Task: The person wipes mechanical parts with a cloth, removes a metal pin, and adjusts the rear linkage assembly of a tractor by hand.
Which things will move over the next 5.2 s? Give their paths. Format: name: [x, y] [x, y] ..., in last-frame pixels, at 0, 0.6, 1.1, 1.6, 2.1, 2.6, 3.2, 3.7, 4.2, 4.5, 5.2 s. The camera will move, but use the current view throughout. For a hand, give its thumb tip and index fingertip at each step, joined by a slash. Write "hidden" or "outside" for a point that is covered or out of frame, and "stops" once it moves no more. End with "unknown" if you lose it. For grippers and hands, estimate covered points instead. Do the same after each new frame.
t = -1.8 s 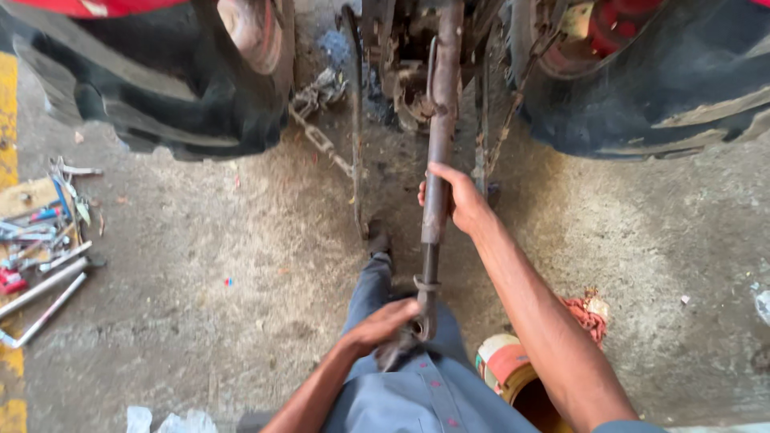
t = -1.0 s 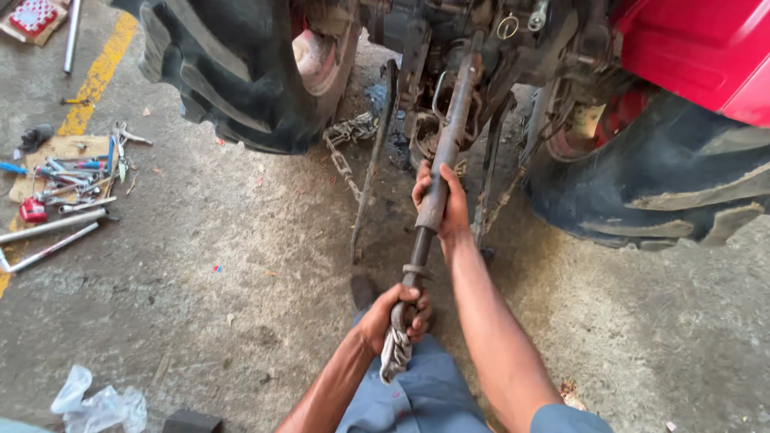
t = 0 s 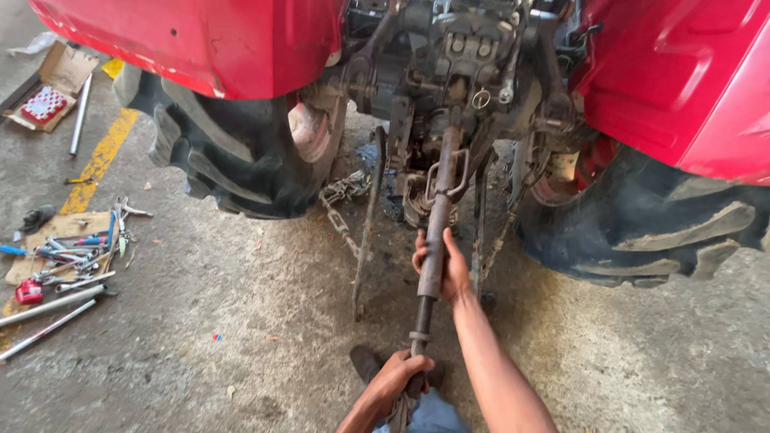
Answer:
rusty metal top link: [440, 212] [436, 218] [430, 220] [437, 221] [435, 238] [441, 232] [448, 239] [446, 223] [440, 226] [436, 233] [446, 231]
dirty grey cloth: [402, 413] [404, 419] [398, 413] [416, 426] outside hidden hidden [439, 431] hidden hidden hidden
left hand: [430, 360]/[428, 367] [430, 365]/[418, 371] [426, 364]/[416, 368] [417, 362]/[402, 359] [449, 382]/[435, 386] [454, 380]/[434, 378] [459, 384]/[437, 377] [457, 379]/[436, 373] [445, 381]/[428, 373] [445, 381]/[425, 374] [442, 381]/[421, 371]
right hand: [443, 234]/[421, 239] [426, 233]/[423, 238] [428, 240]/[424, 244] [425, 244]/[428, 242] [432, 219]/[422, 225] [427, 232]/[421, 242] [407, 224]/[411, 204] [434, 187]/[438, 183] [463, 185]/[469, 181] [390, 229]/[402, 204] [401, 222]/[399, 212]

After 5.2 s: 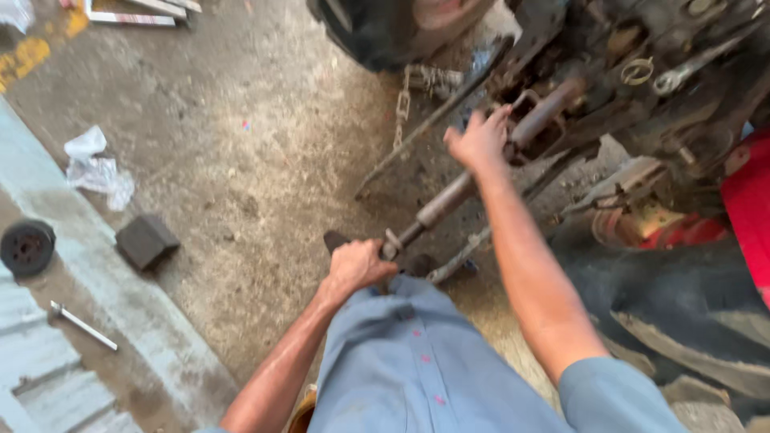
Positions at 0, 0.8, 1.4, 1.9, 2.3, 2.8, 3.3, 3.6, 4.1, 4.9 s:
rusty metal top link: [494, 159] [497, 157] [483, 158] [483, 156] [500, 160] [503, 167] [509, 156] [514, 159] [508, 151] [506, 151]
dirty grey cloth: hidden hidden hidden hidden hidden [388, 302] [391, 300] [389, 296] [384, 288] [374, 279]
left hand: [391, 274]/[381, 257] [398, 273]/[389, 260] [405, 263]/[403, 256] [398, 260]/[398, 254] [421, 276]/[420, 269] [427, 282]/[424, 278] [429, 281]/[424, 277] [427, 276]/[423, 273] [420, 269]/[418, 270] [412, 264]/[410, 263]
right hand: [462, 123]/[466, 116] [531, 146]/[500, 146] [479, 171]/[456, 164] [471, 163]/[456, 159] [469, 175]/[475, 176] [471, 190]/[479, 187] [472, 187]/[474, 187] [467, 180]/[476, 184] [460, 182]/[466, 186] [459, 186]/[465, 183]

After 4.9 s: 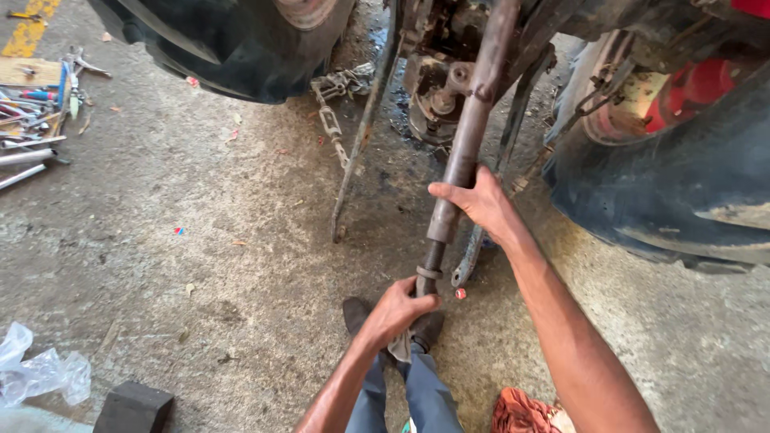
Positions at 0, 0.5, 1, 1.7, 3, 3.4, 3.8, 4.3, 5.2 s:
dirty grey cloth: [399, 345] [408, 358] [411, 349] [412, 342] [413, 348] [411, 343] [411, 344] [416, 340] [418, 340]
left hand: [434, 305]/[429, 301] [442, 304]/[443, 300] [441, 301]/[440, 300] [444, 298]/[440, 298] [445, 298]/[439, 292] [442, 297]/[437, 295] [445, 296]/[438, 294] [448, 292]/[445, 291] [448, 292]/[444, 293]
right hand: [441, 189]/[444, 179] [447, 181]/[446, 175] [440, 177]/[455, 176] [461, 162]/[443, 158] [453, 181]/[449, 172] [447, 177]/[443, 171] [448, 184]/[452, 174] [441, 181]/[460, 162] [448, 176]/[450, 168]

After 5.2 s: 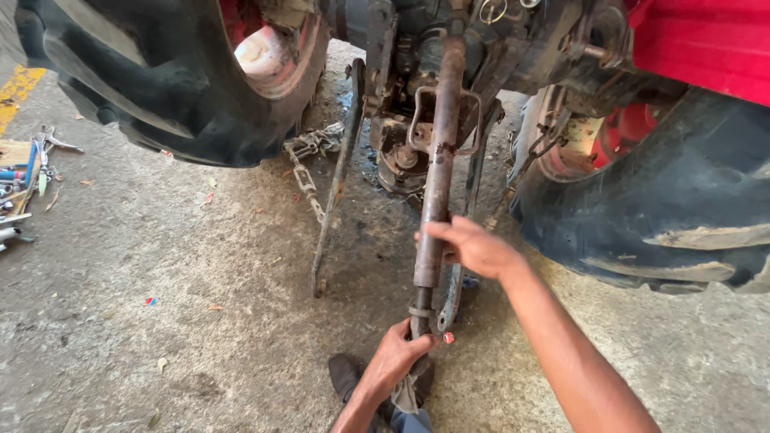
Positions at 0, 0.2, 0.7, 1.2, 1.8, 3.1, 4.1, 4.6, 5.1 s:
right hand: [421, 229]/[422, 220] [420, 230]/[426, 219] [416, 233]/[432, 220] [418, 236]/[420, 235] [422, 232]/[422, 227] [430, 227]/[418, 221] [415, 238]/[417, 237] [413, 222]/[412, 219] [425, 220]/[414, 219]

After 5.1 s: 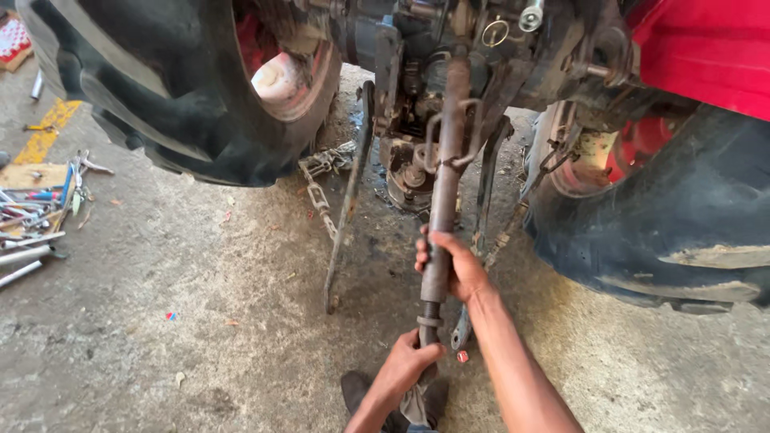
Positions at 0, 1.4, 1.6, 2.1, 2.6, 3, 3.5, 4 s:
right hand: [431, 234]/[421, 231] [438, 227]/[421, 219] [425, 226]/[427, 218] [435, 228]/[421, 218] [436, 231]/[416, 220] [429, 229]/[418, 224] [426, 222]/[425, 214] [422, 230]/[424, 216]

